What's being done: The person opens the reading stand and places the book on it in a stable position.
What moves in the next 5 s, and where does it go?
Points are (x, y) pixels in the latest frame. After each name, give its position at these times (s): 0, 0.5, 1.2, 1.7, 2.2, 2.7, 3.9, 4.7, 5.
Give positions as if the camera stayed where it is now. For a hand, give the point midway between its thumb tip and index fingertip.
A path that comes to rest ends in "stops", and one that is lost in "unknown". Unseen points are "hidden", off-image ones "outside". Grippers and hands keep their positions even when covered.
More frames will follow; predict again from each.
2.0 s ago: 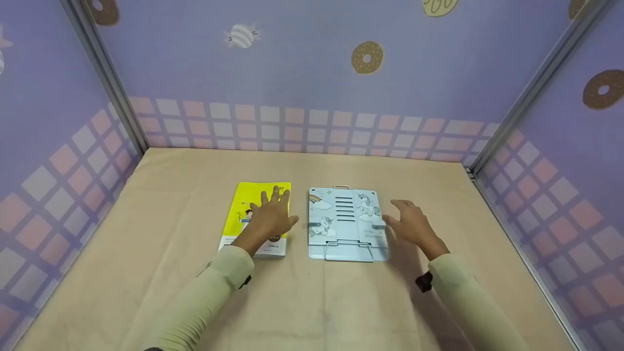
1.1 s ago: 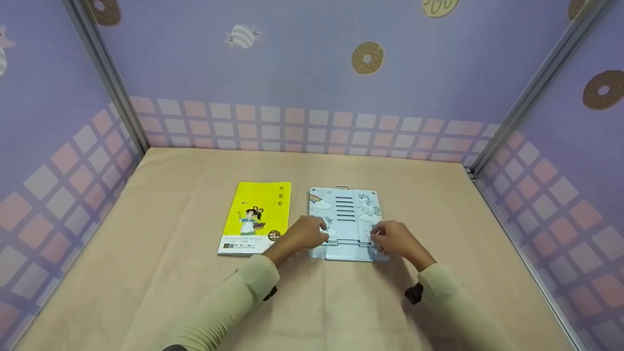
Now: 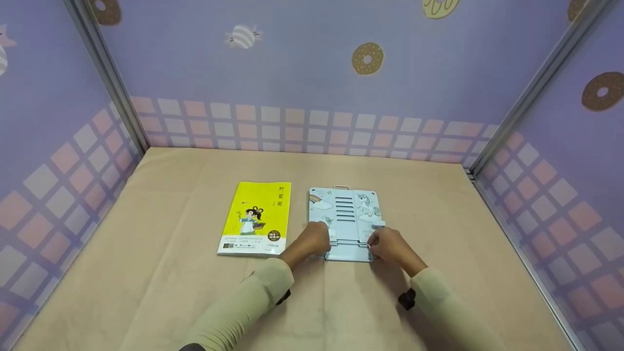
left hand: (321, 242) (320, 236) (322, 244) (325, 241) (328, 241) (326, 222) (313, 205) (311, 203) (308, 200)
right hand: (367, 245) (366, 245) (366, 244) (368, 244) (369, 247) (375, 221) (377, 215) stops

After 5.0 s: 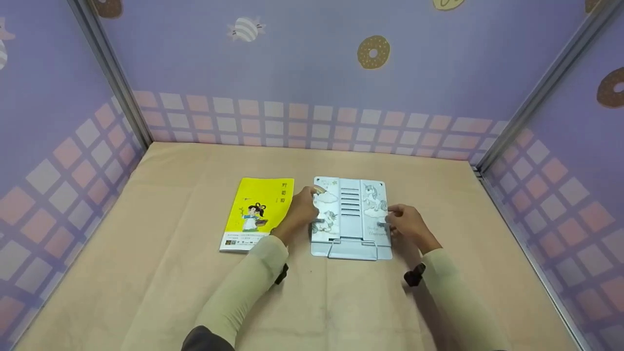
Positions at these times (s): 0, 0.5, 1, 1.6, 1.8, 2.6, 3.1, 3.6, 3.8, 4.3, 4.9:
light blue unicorn reading stand: (350, 214) (353, 211) (355, 211) (357, 214) (356, 214) (352, 218) (345, 221) (344, 220) (342, 219) (339, 218) (337, 218)
left hand: (312, 197) (310, 188) (313, 190) (315, 195) (314, 193) (320, 176) (334, 167) (345, 164) (348, 162) (348, 159) (345, 159)
right hand: (384, 210) (388, 205) (391, 207) (394, 212) (393, 213) (377, 232) (357, 247) (348, 250) (345, 250) (342, 248) (392, 233)

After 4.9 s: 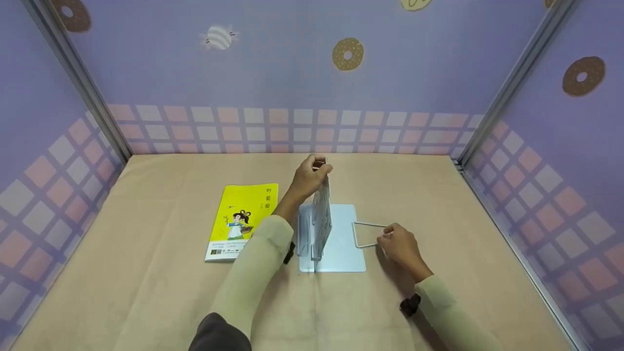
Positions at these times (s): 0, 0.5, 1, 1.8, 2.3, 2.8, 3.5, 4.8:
light blue unicorn reading stand: (322, 220) (316, 221) (316, 221) (317, 221) (319, 221) (336, 222) stops
left hand: (326, 160) (316, 160) (315, 160) (316, 159) (320, 159) (336, 167) (337, 178) (334, 179)
right hand: (378, 231) (383, 239) (385, 231) (354, 231) (342, 233) (343, 232) (346, 228) (336, 241)

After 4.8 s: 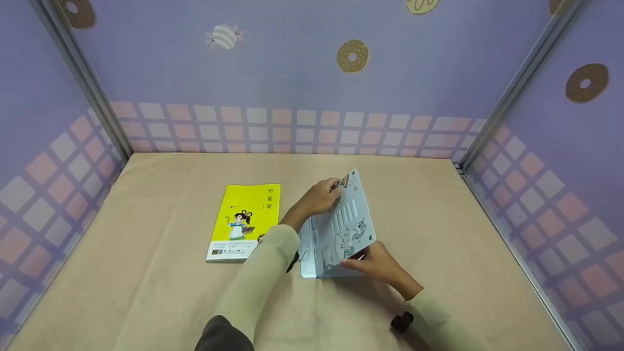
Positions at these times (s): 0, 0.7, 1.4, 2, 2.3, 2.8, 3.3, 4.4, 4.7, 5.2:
left hand: (337, 180) (331, 178) (311, 176) (299, 182) (296, 187) (295, 193) (290, 195) (219, 219) (222, 225) (217, 221)
right hand: (338, 242) (340, 242) (359, 237) (369, 225) (373, 221) (373, 215) (377, 205) (280, 223) (277, 231) (277, 228)

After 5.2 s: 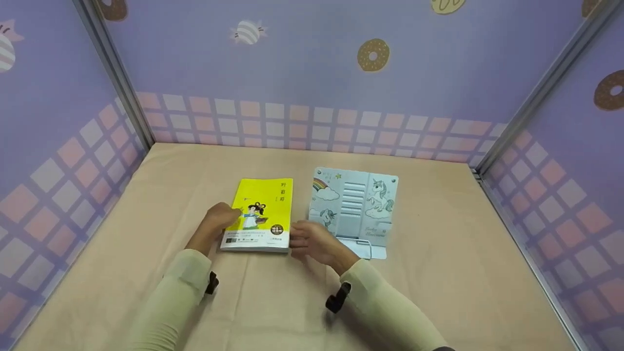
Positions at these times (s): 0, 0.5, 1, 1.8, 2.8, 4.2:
yellow book: (259, 214) (261, 214) (263, 215) (271, 193) (335, 166) (357, 186)
left hand: (232, 212) (227, 214) (230, 210) (236, 192) (294, 171) (321, 185)
right hand: (290, 222) (288, 224) (287, 226) (296, 211) (359, 189) (384, 193)

